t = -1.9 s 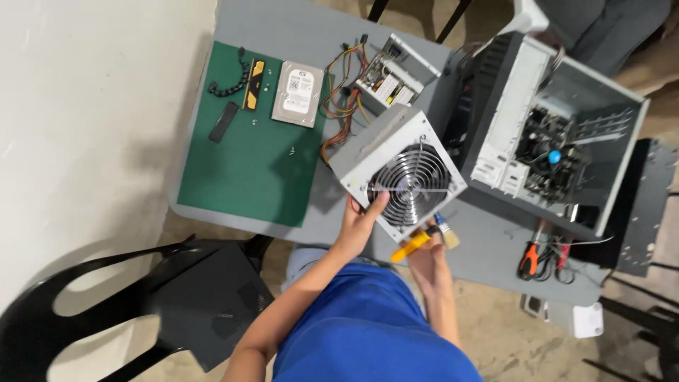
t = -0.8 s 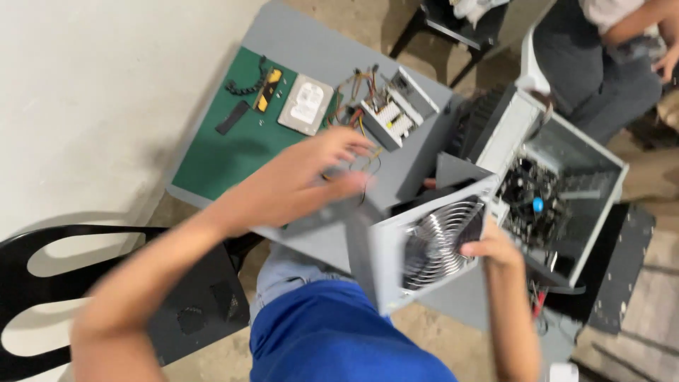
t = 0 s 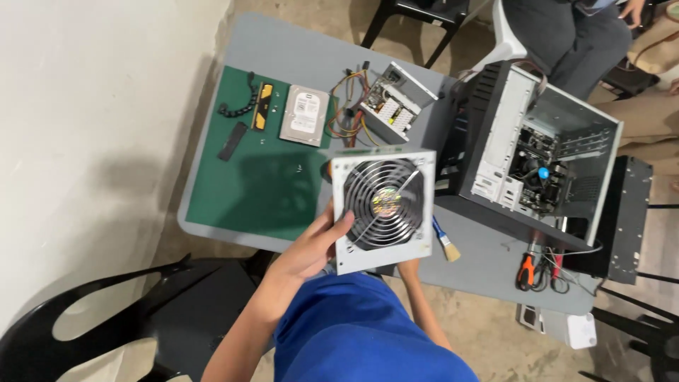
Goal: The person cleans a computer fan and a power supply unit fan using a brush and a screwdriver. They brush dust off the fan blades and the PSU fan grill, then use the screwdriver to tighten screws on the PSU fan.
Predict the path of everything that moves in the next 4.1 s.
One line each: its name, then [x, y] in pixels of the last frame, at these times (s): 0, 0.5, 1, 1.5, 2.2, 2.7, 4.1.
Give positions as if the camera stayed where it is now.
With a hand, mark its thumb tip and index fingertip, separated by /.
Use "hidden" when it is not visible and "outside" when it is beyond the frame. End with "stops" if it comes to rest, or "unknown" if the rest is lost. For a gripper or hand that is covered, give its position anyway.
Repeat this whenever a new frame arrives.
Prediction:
grey power supply cover with fan: [383, 209] [398, 185] [433, 176] [436, 174] [439, 173] [444, 188] [183, 136]
left hand: [352, 210]/[347, 183] [356, 202]/[366, 164] [390, 198]/[402, 168] [387, 197]/[400, 157] [397, 199]/[408, 164] [403, 208]/[411, 176] [198, 192]/[162, 149]
right hand: [415, 212]/[419, 213] [361, 305]/[399, 233] [397, 235]/[379, 213] [397, 244]/[388, 212] [403, 244]/[391, 213] [367, 286]/[411, 212] [295, 148]/[302, 146]

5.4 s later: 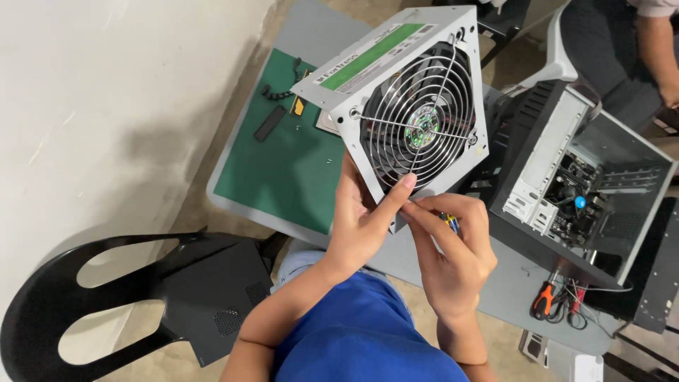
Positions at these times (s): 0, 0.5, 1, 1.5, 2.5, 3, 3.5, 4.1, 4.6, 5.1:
grey power supply cover with fan: [405, 115] [419, 112] [422, 118] [431, 128] [447, 120] [469, 127] [461, 132] [467, 150] [464, 143] [455, 144]
yellow-handled screwdriver: [451, 223] [459, 230] [473, 221] [479, 228] [494, 269] [500, 261] [504, 268] [520, 257] [513, 239] [504, 221]
left hand: [411, 178]/[382, 127] [422, 186]/[387, 132] [427, 184]/[388, 130] [428, 185]/[398, 136] [443, 187]/[425, 150] [459, 193]/[433, 139] [460, 198]/[431, 145] [459, 193]/[444, 147] [454, 180]/[438, 137] [445, 176]/[428, 133]
right hand: [411, 206]/[409, 203] [415, 211]/[417, 212] [427, 205]/[429, 205] [436, 218]/[455, 199] [492, 272]/[504, 260] [502, 264]/[507, 246] [526, 271]/[511, 261] [550, 247]/[550, 254] [543, 266]/[519, 233] [496, 264]/[517, 205]

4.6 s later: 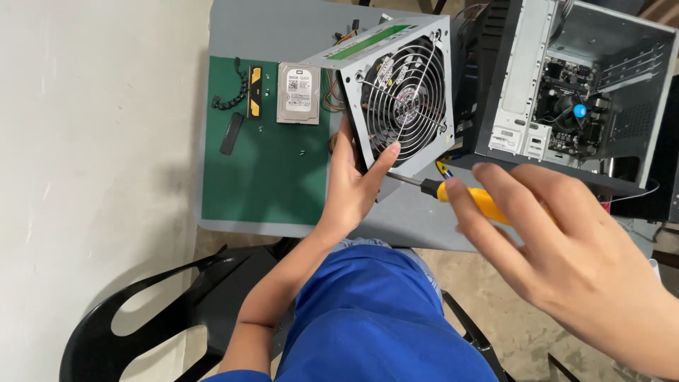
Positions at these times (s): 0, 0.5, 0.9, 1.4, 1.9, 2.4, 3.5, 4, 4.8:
grey power supply cover with fan: [395, 98] [390, 101] [383, 106] [387, 108] [384, 109] [379, 107] [394, 98] [408, 89] [361, 72]
yellow-handled screwdriver: [456, 194] [439, 177] [417, 168] [420, 175] [421, 176] [425, 169] [441, 201] [439, 203] [519, 219]
left hand: [395, 142]/[369, 99] [387, 139]/[362, 98] [379, 142]/[360, 103] [381, 141]/[364, 104] [376, 142]/[360, 106] [376, 139]/[357, 104] [394, 144]/[378, 124] [400, 154]/[397, 113] [376, 125]/[360, 107]
right hand: [496, 215]/[462, 186] [447, 226]/[444, 157] [458, 187]/[444, 174] [461, 189]/[451, 176] [487, 189]/[453, 167] [505, 184]/[462, 157] [441, 218]/[481, 220] [437, 219]/[460, 219] [508, 241]/[522, 202]

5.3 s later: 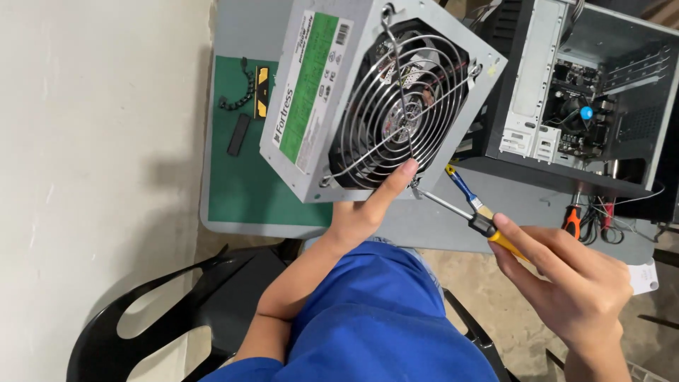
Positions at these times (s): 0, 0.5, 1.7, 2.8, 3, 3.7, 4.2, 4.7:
grey power supply cover with fan: [377, 101] [371, 111] [368, 118] [414, 180] [414, 180] [467, 262] [433, 266] [425, 262]
yellow-handled screwdriver: [490, 229] [489, 228] [559, 203] [547, 139] [542, 136] [485, 175] [434, 193] [422, 188]
left hand: [412, 180]/[412, 159] [413, 173]/[427, 153] [374, 194]/[373, 156] [403, 229]/[413, 199] [404, 228]/[410, 193] [438, 273]/[448, 214] [411, 263]/[383, 229] [405, 250]/[372, 223]
right hand: [502, 237]/[503, 220] [503, 233]/[501, 220] [567, 213]/[587, 174] [477, 196]/[490, 182] [479, 195]/[492, 181] [498, 222]/[470, 217] [447, 236]/[428, 234] [434, 230]/[423, 235]

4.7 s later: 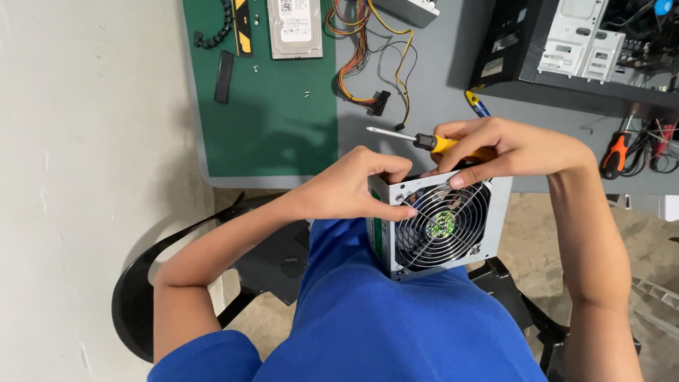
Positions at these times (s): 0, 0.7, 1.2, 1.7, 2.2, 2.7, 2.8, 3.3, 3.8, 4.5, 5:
grey power supply cover with fan: [439, 224] [444, 223] [448, 223] [453, 229] [453, 233] [427, 226] [412, 229] [334, 243] [320, 239] [385, 243] [407, 246]
yellow-handled screwdriver: [433, 143] [446, 147] [460, 145] [459, 158] [448, 159] [435, 118] [428, 123] [437, 115] stops
small silver screw: [307, 92] [307, 92] [307, 92] [307, 92] [307, 92] [307, 92] [307, 92] [301, 94] [304, 65] [371, 220] [395, 227]
left hand: [415, 211]/[375, 182] [441, 199]/[427, 178] [444, 198]/[431, 178] [454, 206]/[442, 185] [440, 205]/[419, 187] [404, 199]/[382, 194] [390, 204]/[366, 200] [310, 236]/[279, 245] [302, 230]/[275, 240] [378, 219]/[346, 221] [406, 222]/[378, 225]
right hand: [451, 185]/[438, 190] [457, 204]/[443, 191] [463, 218]/[438, 175] [469, 220]/[448, 199] [459, 218]/[435, 197] [450, 134]/[432, 123] [436, 134]/[428, 126] [310, 90]/[306, 90] [316, 61]/[320, 67] [380, 213]/[387, 214] [395, 224]/[412, 218]

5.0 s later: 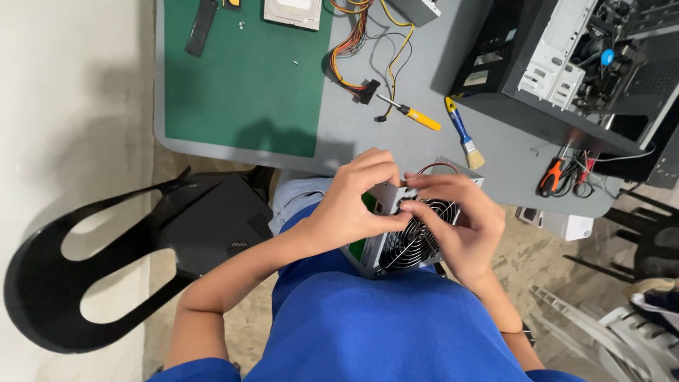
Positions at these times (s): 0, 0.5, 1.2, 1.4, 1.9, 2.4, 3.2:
grey power supply cover with fan: [408, 225] [415, 213] [439, 187] [454, 163] [452, 137] [417, 90] [359, 63]
left hand: [409, 202]/[382, 201] [401, 155]/[392, 172] [465, 157]/[419, 171] [447, 144]/[417, 165] [428, 132]/[427, 145] [381, 122]/[402, 112] [371, 147]/[347, 86]
right hand: [398, 202]/[417, 198] [413, 184]/[400, 184] [430, 199]/[431, 195] [446, 205]/[438, 198] [422, 197]/[416, 185] [420, 172]/[416, 175] [417, 124]/[425, 117]

